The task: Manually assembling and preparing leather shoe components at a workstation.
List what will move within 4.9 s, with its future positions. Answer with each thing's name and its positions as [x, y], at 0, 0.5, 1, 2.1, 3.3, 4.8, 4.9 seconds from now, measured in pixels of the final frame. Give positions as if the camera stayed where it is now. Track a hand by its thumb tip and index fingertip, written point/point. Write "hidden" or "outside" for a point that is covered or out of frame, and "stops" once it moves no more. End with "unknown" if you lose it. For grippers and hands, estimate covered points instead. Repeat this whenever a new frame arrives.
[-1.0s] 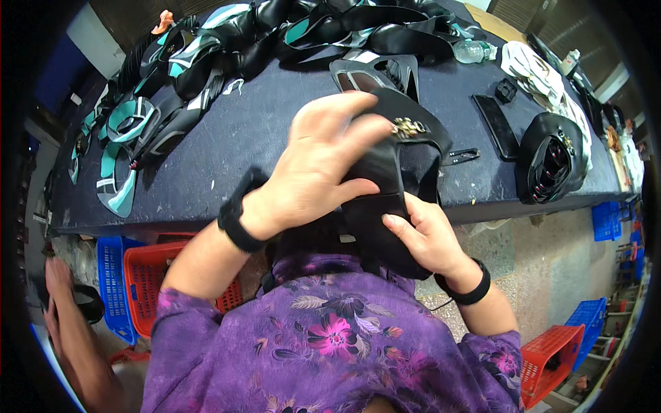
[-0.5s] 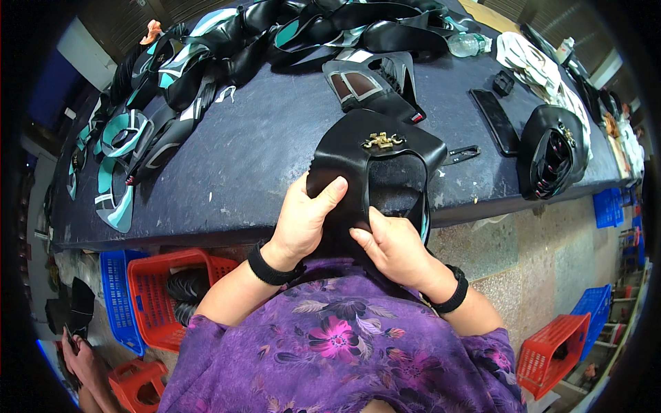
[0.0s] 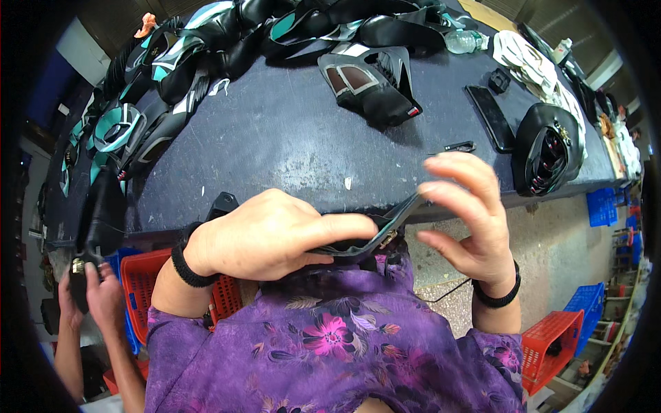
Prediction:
black leather shoe upper with gold buckle: [380, 235] [369, 242] [362, 245] [377, 299] [362, 200] [343, 156] [341, 150]
left hand: [318, 260]/[353, 232] [302, 252]/[348, 234] [289, 236]/[326, 173] [303, 313]/[340, 326] [300, 202]/[319, 174] [291, 153]/[301, 142] [289, 148]/[299, 138]
right hand: [421, 236]/[423, 193] [418, 257]/[412, 239] [413, 270]/[413, 257] [424, 300]/[381, 264] [456, 275]/[430, 200] [427, 162]/[394, 156] [427, 166]/[395, 151]

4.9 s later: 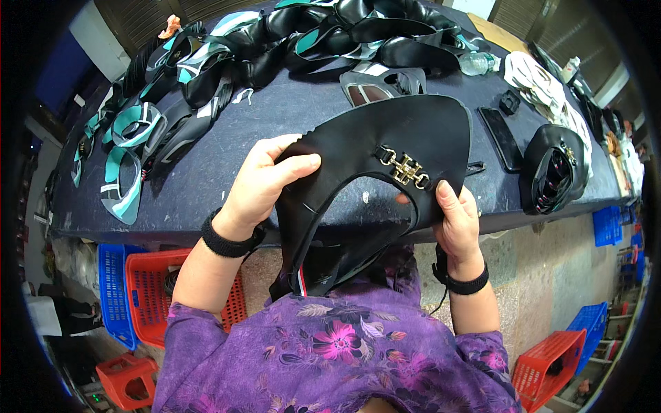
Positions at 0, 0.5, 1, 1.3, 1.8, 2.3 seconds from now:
left hand: [315, 160]/[324, 152] [322, 149]/[334, 136] [331, 160]/[356, 142] [355, 138]/[373, 131] [341, 139]/[357, 131] [321, 178]/[363, 143]
right hand: [441, 183]/[412, 169] [449, 177]/[436, 145] [453, 167]/[439, 139] [458, 159]/[437, 132] [453, 164]/[403, 156] [426, 165]/[399, 157]

